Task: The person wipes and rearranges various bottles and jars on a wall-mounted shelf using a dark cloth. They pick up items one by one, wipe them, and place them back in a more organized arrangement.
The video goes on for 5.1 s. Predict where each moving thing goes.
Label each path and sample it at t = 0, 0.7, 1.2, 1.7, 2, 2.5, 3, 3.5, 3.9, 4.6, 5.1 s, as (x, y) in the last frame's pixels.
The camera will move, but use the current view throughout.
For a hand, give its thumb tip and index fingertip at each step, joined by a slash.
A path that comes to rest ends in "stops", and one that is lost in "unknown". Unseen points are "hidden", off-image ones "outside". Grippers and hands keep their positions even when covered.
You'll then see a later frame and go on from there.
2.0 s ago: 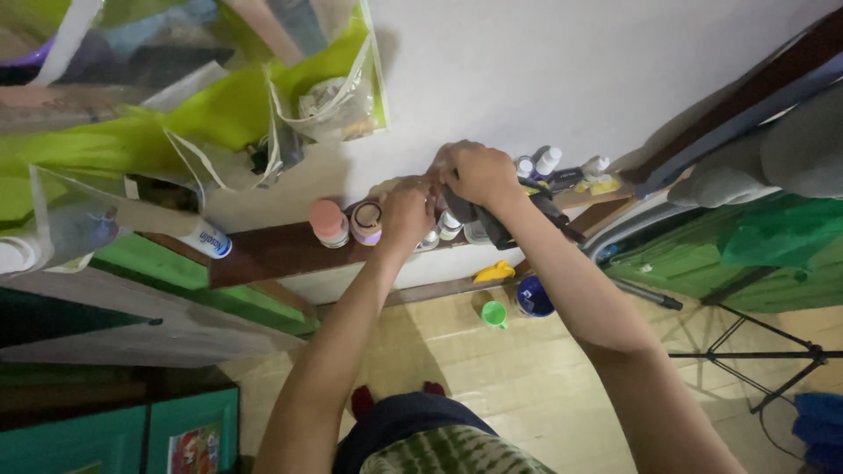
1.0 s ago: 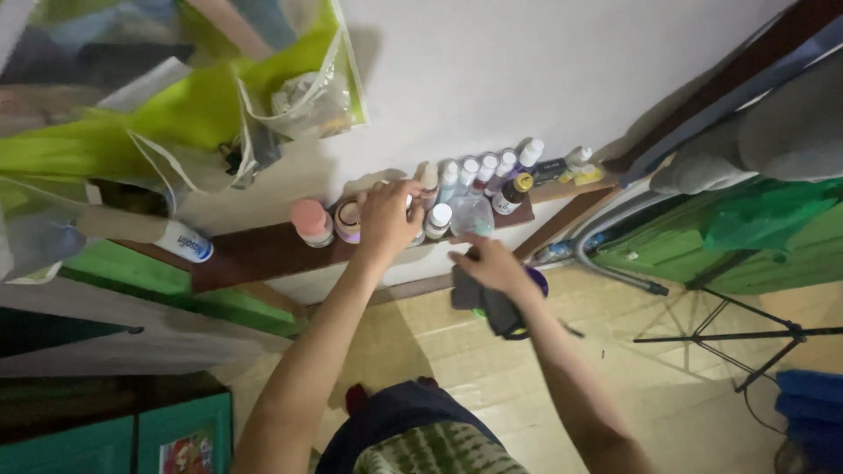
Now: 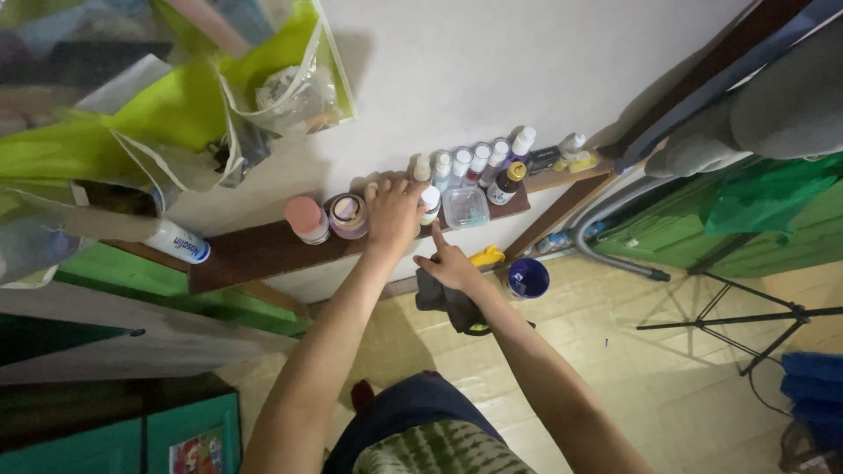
dark grey cloth: (452, 302) (386, 318) (268, 288) (302, 299) (320, 342) (380, 285) (476, 329) (504, 313) (476, 374) (467, 279) (443, 385)
white and blue Nasalin spray bottle: (178, 242) (178, 242) (184, 230) (190, 219) (240, 247) (340, 300) (445, 351) (470, 347) (441, 283) (454, 330) (397, 297)
left hand: (423, 209)/(425, 186) (242, 236)/(220, 223) (188, 260)/(157, 234) (228, 237)/(194, 229) (244, 254)/(213, 238) (349, 321)/(325, 281) (426, 368)/(431, 334) (470, 329)/(465, 307) (408, 279)/(443, 285) (433, 313)/(435, 292) (387, 299)/(374, 276)
right hand: (415, 262)/(436, 226) (350, 264)/(341, 269) (227, 251)/(221, 244) (290, 241)/(278, 247) (342, 283)/(309, 301) (388, 287)/(405, 261) (449, 313)/(440, 301) (493, 317)/(509, 281) (473, 396)/(457, 362) (460, 291)/(467, 259) (444, 389)/(432, 360)

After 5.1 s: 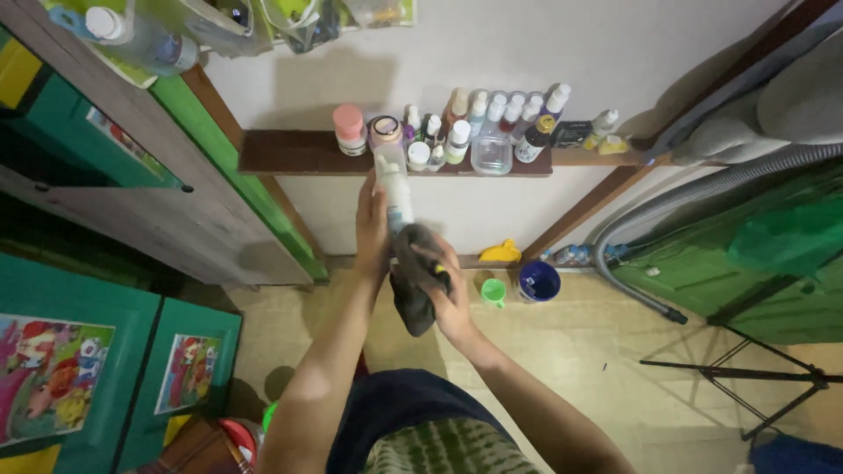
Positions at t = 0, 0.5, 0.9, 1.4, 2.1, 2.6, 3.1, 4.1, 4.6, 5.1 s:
dark grey cloth: (416, 276) (464, 198) (407, 246) (400, 257) (386, 269) (302, 213) (312, 199) (284, 192) (302, 194) (404, 233)
white and blue Nasalin spray bottle: (394, 195) (424, 231) (372, 194) (344, 208) (285, 170) (222, 109) (207, 94) (233, 122) (222, 107) (222, 107)
left hand: (384, 188)/(376, 171) (419, 211)/(421, 203) (358, 175)/(356, 188) (339, 190)/(314, 206) (318, 189)/(275, 165) (258, 118)/(213, 105) (238, 108)/(211, 105) (252, 151)/(241, 145) (261, 147)/(254, 150) (404, 210)/(384, 191)
right hand: (416, 281)/(412, 250) (467, 188)/(471, 172) (409, 244)/(407, 218) (402, 270)/(395, 235) (369, 212)/(360, 208) (260, 184)/(262, 161) (270, 173)/(283, 158) (242, 165)/(233, 133) (276, 147)/(275, 141) (400, 207)/(424, 171)

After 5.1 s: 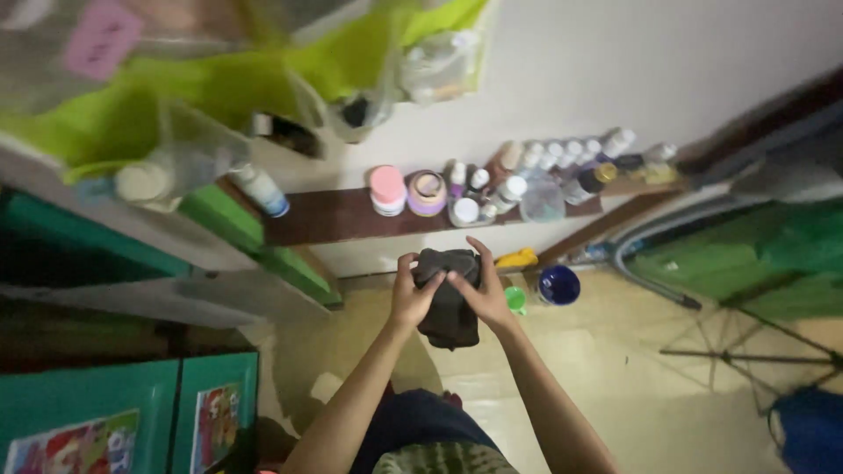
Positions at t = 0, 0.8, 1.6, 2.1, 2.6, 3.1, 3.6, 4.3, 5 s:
dark grey cloth: (448, 298) (728, 298) outside outside outside outside outside hidden hidden
brown bottle with yellow cap: (589, 183) (589, 183) (589, 183) (589, 183) (589, 183) (560, 192) (560, 187) (453, 225) (277, 254)
left hand: (446, 275)/(421, 255) (736, 289)/(729, 252) outside outside outside/(762, 5) (536, 180)/(533, 175) (524, 207)/(528, 198) (469, 251)/(448, 211) (287, 267)/(248, 250)
right hand: (446, 276)/(467, 236) (767, 270)/(780, 260) outside outside outside (578, 201)/(581, 174) (578, 189)/(576, 168) (476, 224)/(457, 197) (288, 274)/(280, 232)

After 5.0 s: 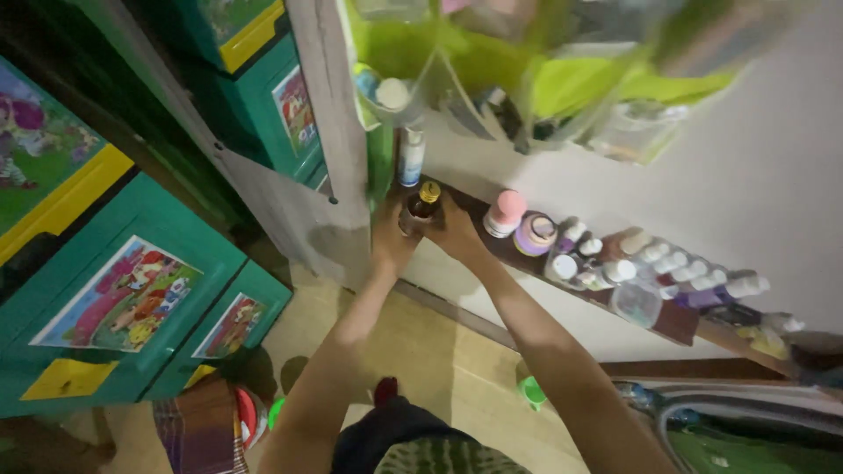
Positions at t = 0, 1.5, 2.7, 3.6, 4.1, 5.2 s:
brown bottle with yellow cap: (419, 209) (404, 183) (418, 160) stops
small clear plastic container: (636, 303) (636, 303) (646, 332) (628, 321) (624, 289) (480, 193)
left hand: (421, 224)/(407, 192) (406, 228)/(402, 202) (609, 350)/(609, 340) (599, 349)/(592, 321) (573, 287)/(573, 284) (470, 201)/(463, 182)
right hand: (418, 229)/(434, 196) (400, 203)/(417, 178) (669, 345)/(684, 334) (648, 340)/(646, 336) (659, 314)/(653, 296) (488, 210)/(491, 207)

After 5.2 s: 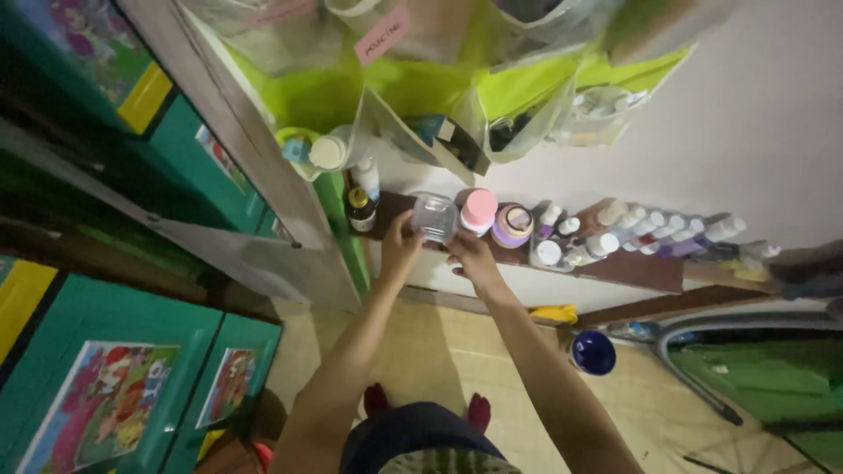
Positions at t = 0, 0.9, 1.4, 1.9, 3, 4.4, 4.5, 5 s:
small clear plastic container: (433, 219) (445, 224) (469, 226) (469, 226) (469, 226) (458, 226) (456, 224) (466, 220)
small flat black box: (719, 252) (719, 252) (719, 252) (733, 275) (724, 301) (413, 261) (414, 260) (445, 247)
left hand: (426, 233)/(413, 214) (466, 241)/(453, 226) (706, 316)/(710, 327) (729, 325)/(740, 308) (702, 315)/(707, 288) (412, 271)/(402, 271) (413, 271)/(404, 272) (449, 247)/(437, 249)
right hand: (447, 241)/(450, 233) (544, 261)/(534, 249) (775, 307)/(759, 308) (761, 300)/(764, 278) (751, 308)/(760, 294) (469, 239)/(458, 217) (468, 246)/(456, 211) (469, 241)/(454, 195)

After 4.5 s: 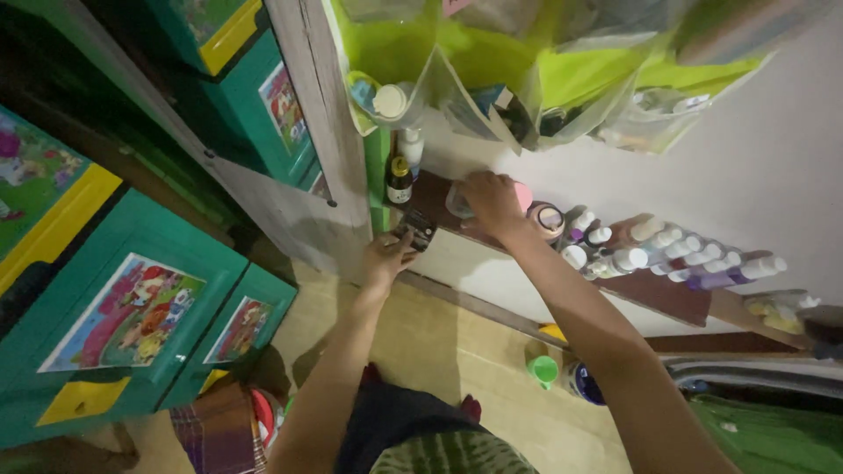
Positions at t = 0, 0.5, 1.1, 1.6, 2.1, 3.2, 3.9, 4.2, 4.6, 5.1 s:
small clear plastic container: (460, 200) (467, 192) (465, 188) (465, 189) (463, 184) hidden hidden hidden hidden (355, 297)
small flat black box: (415, 230) (446, 223) (450, 211) (451, 215) (447, 211) hidden hidden hidden hidden hidden
plain white powder bottle: hidden hidden hidden hidden hidden hidden outside outside outside (67, 280)
left hand: (409, 237)/(402, 238) (447, 218)/(437, 221) (452, 221)/(434, 200) (464, 224)/(434, 190) (465, 220)/(432, 191) outside unknown
right hand: (467, 224)/(463, 188) (466, 215)/(462, 166) (466, 214)/(460, 172) (462, 219)/(461, 180) (464, 201)/(461, 169) outside outside outside outside (133, 305)/(150, 216)

